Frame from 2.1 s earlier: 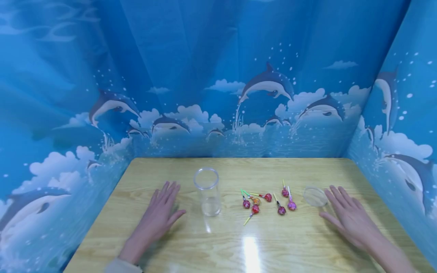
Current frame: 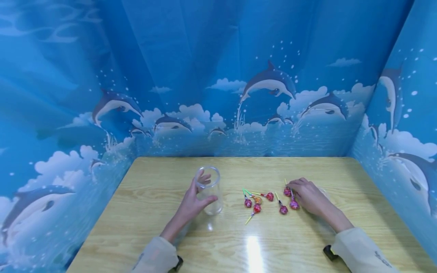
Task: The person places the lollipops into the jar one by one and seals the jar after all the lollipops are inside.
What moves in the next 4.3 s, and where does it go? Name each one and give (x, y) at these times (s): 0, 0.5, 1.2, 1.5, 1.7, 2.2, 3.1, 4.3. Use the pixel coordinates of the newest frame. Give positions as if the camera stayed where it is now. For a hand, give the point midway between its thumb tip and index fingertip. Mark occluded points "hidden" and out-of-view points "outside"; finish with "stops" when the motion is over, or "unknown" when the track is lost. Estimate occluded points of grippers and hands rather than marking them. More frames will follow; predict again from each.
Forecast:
pink-purple lollipop with white stick: (294, 204) (294, 207) (287, 209) (290, 209) (292, 205) (279, 192) (234, 168) (207, 173)
right hand: (290, 190) (295, 194) (302, 206) (303, 207) (306, 204) (293, 193) (249, 167) (217, 167)

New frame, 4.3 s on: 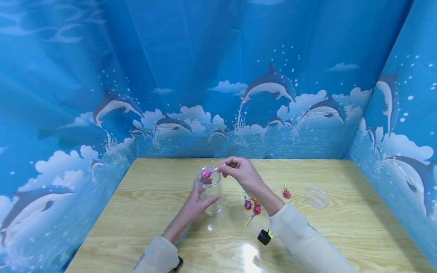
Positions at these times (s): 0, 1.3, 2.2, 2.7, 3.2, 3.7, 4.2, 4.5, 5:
pink-purple lollipop with white stick: (208, 174) (214, 207) stops
magenta lollipop with yellow stick: (287, 193) (287, 193) (287, 193) (287, 193) (286, 193) (283, 193) (277, 188) (280, 179) (279, 173)
right hand: (218, 168) (228, 166) (287, 172) (286, 181) (284, 185) (285, 187) (286, 186) (288, 178) (288, 175)

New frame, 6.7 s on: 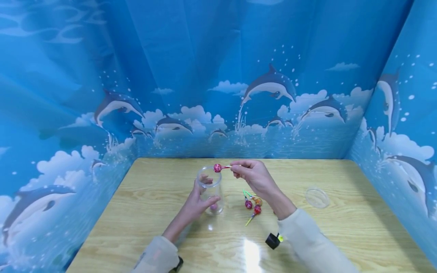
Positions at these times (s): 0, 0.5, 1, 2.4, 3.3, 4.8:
magenta lollipop with yellow stick: (219, 168) (214, 175) (217, 181) hidden hidden hidden
dark red lollipop with black wrapper twist: (277, 209) (277, 209) (277, 209) (277, 209) (278, 209) (271, 199)
right hand: (230, 167) (220, 168) (215, 170) (274, 182) (275, 199) (280, 202)

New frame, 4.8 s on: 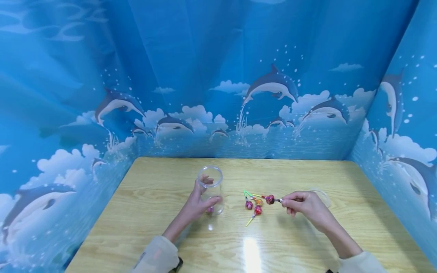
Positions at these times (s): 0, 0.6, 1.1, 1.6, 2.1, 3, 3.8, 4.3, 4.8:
dark red lollipop with black wrapper twist: (272, 199) (253, 185) (229, 174) (214, 172) (215, 175) (210, 200) stops
right hand: (282, 203) (262, 189) (238, 177) (223, 173) (219, 170) (231, 164) (267, 177) (272, 188) (269, 193)

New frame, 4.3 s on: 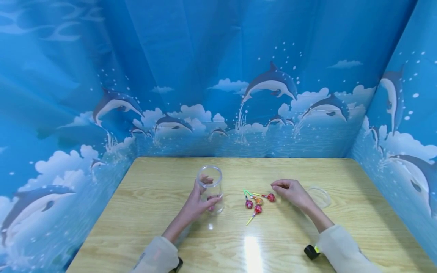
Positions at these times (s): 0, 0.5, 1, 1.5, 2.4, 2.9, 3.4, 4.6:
red lollipop with yellow stick: (270, 197) (270, 197) (271, 202) (270, 204) (272, 202) (275, 194) (263, 177) (212, 169)
right hand: (271, 187) (269, 192) (273, 198) (274, 201) (282, 204) (286, 192) (276, 175) (225, 166)

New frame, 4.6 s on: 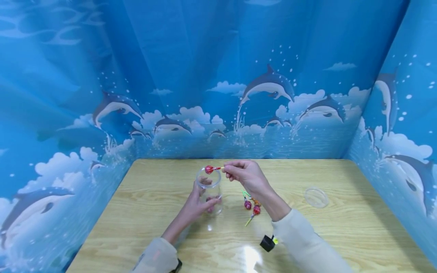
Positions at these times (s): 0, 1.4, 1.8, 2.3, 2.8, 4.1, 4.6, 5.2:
orange lollipop with green stick: (256, 202) (256, 202) (256, 202) (256, 202) (256, 202) (259, 202) (261, 200) (263, 196)
right hand: (223, 167) (222, 164) (243, 168) (252, 180) (251, 192) (268, 198) (273, 201) (277, 197)

